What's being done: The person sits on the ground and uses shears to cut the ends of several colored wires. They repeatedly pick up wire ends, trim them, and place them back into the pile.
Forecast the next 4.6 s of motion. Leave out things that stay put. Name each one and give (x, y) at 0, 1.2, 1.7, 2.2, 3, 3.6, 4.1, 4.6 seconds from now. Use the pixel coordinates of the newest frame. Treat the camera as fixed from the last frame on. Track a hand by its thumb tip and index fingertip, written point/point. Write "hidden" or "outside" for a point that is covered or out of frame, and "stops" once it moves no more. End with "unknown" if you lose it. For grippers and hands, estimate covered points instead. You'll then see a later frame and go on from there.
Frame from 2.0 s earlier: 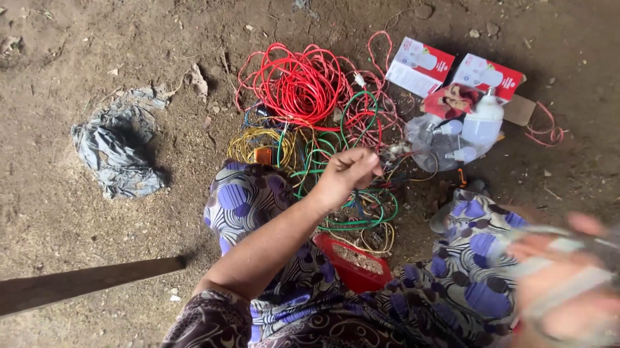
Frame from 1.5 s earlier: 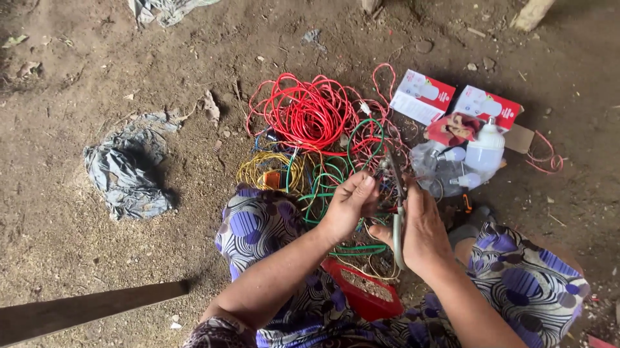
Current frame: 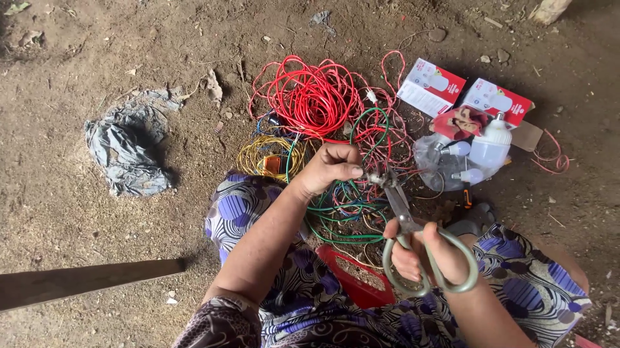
large scissors with pale green handles: (411, 229) (415, 214) (587, 302) (578, 305) (562, 347) (570, 328) (548, 321) (370, 248)
short black wire piece: (364, 174) (383, 174) (586, 253) (619, 266) (595, 296) (516, 189) (393, 167) (319, 167)
left hand: (363, 174)/(344, 173) (381, 171)/(370, 182) (582, 252)/(551, 243) (616, 267)/(598, 260) (591, 291)/(577, 278) (505, 194)/(485, 192) (382, 170)/(384, 176) (314, 165)/(318, 174)
right hand: (426, 228)/(387, 239) (403, 210)/(399, 203) (577, 297)/(560, 282) (576, 340)/(574, 287) (552, 347)/(543, 328) (615, 318)/(569, 292) (594, 305)/(574, 290) (400, 258)/(352, 240)

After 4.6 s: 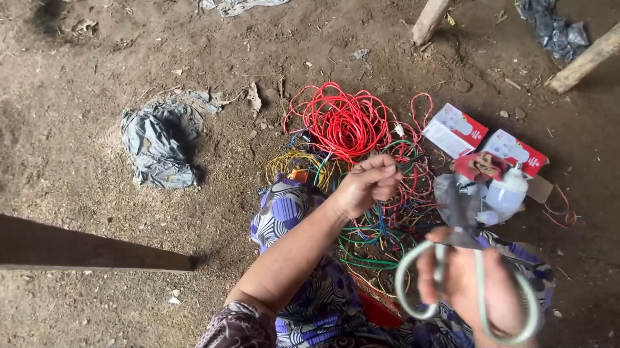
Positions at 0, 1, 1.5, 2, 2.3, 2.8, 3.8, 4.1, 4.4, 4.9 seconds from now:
large scissors with pale green handles: (462, 242) (462, 168) (458, 205) (428, 242) (431, 244) (427, 245) (435, 251) (462, 259) (449, 253) (436, 251)
short black wire piece: (399, 171) (408, 186) (394, 175) (403, 174) (407, 175) (407, 176) (408, 185) (412, 205) (425, 208) (426, 204)
left hand: (394, 169)/(397, 178) (396, 188)/(401, 196) (386, 173)/(389, 178) (396, 178)/(393, 183) (401, 182)/(395, 187) (402, 181)/(405, 189) (397, 183)/(404, 200) (407, 217)/(411, 222) (423, 221)/(413, 224) (422, 217)/(417, 220)
right hand: (499, 250)/(438, 236) (432, 180)/(440, 155) (484, 217)/(433, 188) (467, 242)/(399, 242) (470, 244)/(401, 245) (466, 247)/(400, 246) (483, 265)/(408, 246) (477, 286)/(432, 253) (436, 262)/(431, 235) (424, 256)/(418, 234)

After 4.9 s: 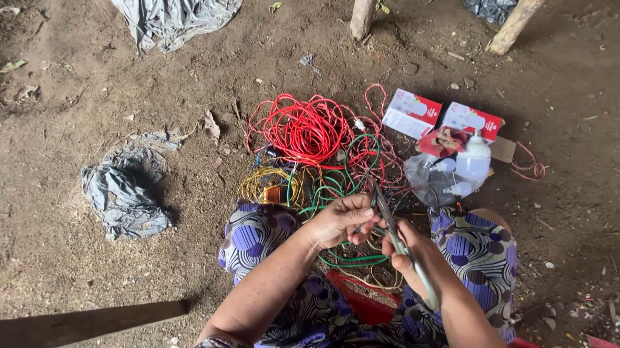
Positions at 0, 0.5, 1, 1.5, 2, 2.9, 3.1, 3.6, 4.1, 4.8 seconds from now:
short black wire piece: (373, 202) (373, 202) (374, 201) (370, 197) (373, 199) (375, 194) (376, 196) (372, 197) (370, 197) (364, 189)
left hand: (373, 216)/(369, 220) (371, 217)/(365, 222) (371, 211)/(363, 215) (369, 207)/(361, 209) (369, 207)/(363, 209) (373, 202)/(364, 204) (374, 206)/(366, 206) (374, 204)/(366, 208) (372, 202)/(363, 207) (362, 187)/(357, 202)
right hand: (387, 252)/(380, 230) (408, 262)/(387, 226) (397, 260)/(396, 231) (397, 253)/(392, 231) (403, 243)/(388, 244) (400, 246)/(395, 230) (412, 241)/(384, 242) (392, 241)/(379, 241) (381, 243)/(382, 231) (387, 237)/(392, 224)

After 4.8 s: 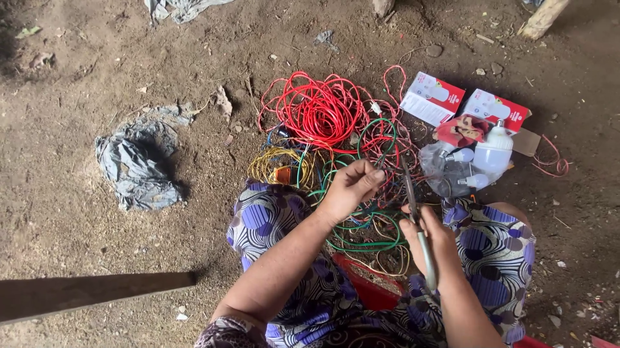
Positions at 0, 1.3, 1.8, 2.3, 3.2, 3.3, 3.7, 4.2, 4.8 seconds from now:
large scissors with pale green handles: (417, 219) (544, 262) hidden hidden (429, 179) (429, 174) (423, 180) (420, 187) (450, 158)
short black wire piece: (381, 171) (374, 166) (371, 164) (372, 162) (396, 136) (397, 131) (398, 148) (401, 155) (399, 172)
left hand: (379, 170)/(372, 184) (368, 169)/(365, 185) (370, 163)/(372, 182) (366, 159)/(367, 172) (391, 140)/(396, 143) (391, 137)/(396, 137) (396, 147)/(406, 151) (396, 151)/(394, 166) (390, 167)/(391, 183)
right hand: (400, 223)/(406, 210) (490, 244)/(482, 228) outside/(534, 345) unknown

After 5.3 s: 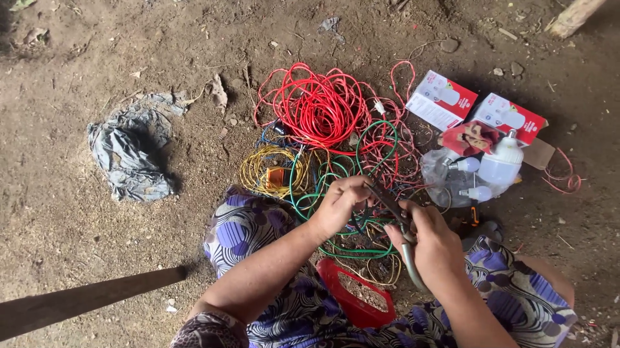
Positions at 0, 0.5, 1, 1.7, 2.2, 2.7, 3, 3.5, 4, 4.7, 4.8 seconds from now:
large scissors with pale green handles: (405, 228) (400, 229) (401, 226) (469, 209) (404, 214) (417, 202) (396, 220) (396, 218) (402, 219) (483, 210) (490, 207)
short black wire piece: (365, 198) (363, 197) (370, 200) (335, 203) (360, 195) (355, 187) (355, 189) (362, 190) (366, 199) (342, 223) (338, 207)
left hand: (368, 193)/(375, 203) (367, 191)/(372, 204) (367, 200)/(369, 215) (337, 202)/(332, 215) (363, 191)/(368, 207) (354, 185)/(361, 199) (355, 183)/(354, 198) (358, 182)/(359, 199) (364, 200)/(361, 217) (343, 220)/(342, 232) (335, 212)/(326, 225)
right hand: (389, 226)/(403, 205) (389, 220)/(399, 200) (390, 218)/(398, 200) (464, 207)/(471, 197) (404, 217)/(409, 191) (408, 207)/(416, 184) (393, 223)/(395, 199) (394, 221)/(399, 195) (399, 222)/(403, 192) (468, 203)/(468, 182) (480, 204)/(491, 179)

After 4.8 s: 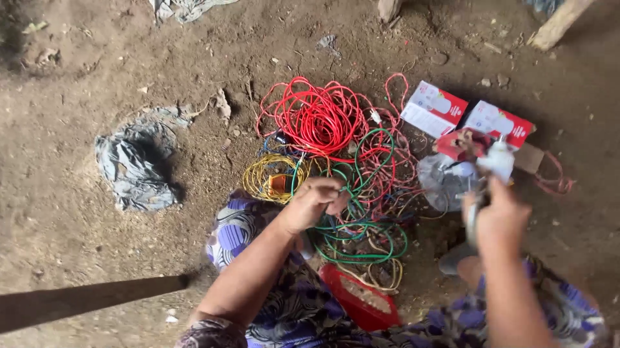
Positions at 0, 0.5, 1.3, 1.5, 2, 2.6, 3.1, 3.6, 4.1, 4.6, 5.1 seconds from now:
large scissors with pale green handles: (479, 198) (406, 217) (387, 212) (386, 212) (387, 219) (416, 208) (475, 192) (385, 215) (382, 214) (392, 209) (392, 215)
short black wire piece: (339, 193) (358, 191) (354, 204) (360, 197) (361, 201) (355, 216) (338, 204) (350, 197) (346, 194) (372, 210) (341, 195)
left hand: (336, 198)/(328, 210) (363, 184)/(362, 201) (360, 180)/(359, 194) (358, 186)/(359, 201) (362, 201)/(358, 217) (365, 207)/(357, 221) (341, 195)/(334, 211) (362, 180)/(360, 200) (355, 176)/(351, 196) (370, 198)/(367, 218) (351, 180)/(345, 197)
right hand: (469, 196)/(478, 173) (398, 221)/(401, 196) (376, 216)/(390, 190) (380, 208)/(388, 190) (384, 216)/(391, 198) (426, 202)/(421, 182) (464, 191)/(479, 177) (381, 217)/(386, 203) (381, 213)/(386, 200) (387, 203)/(392, 192) (388, 217)/(391, 204)

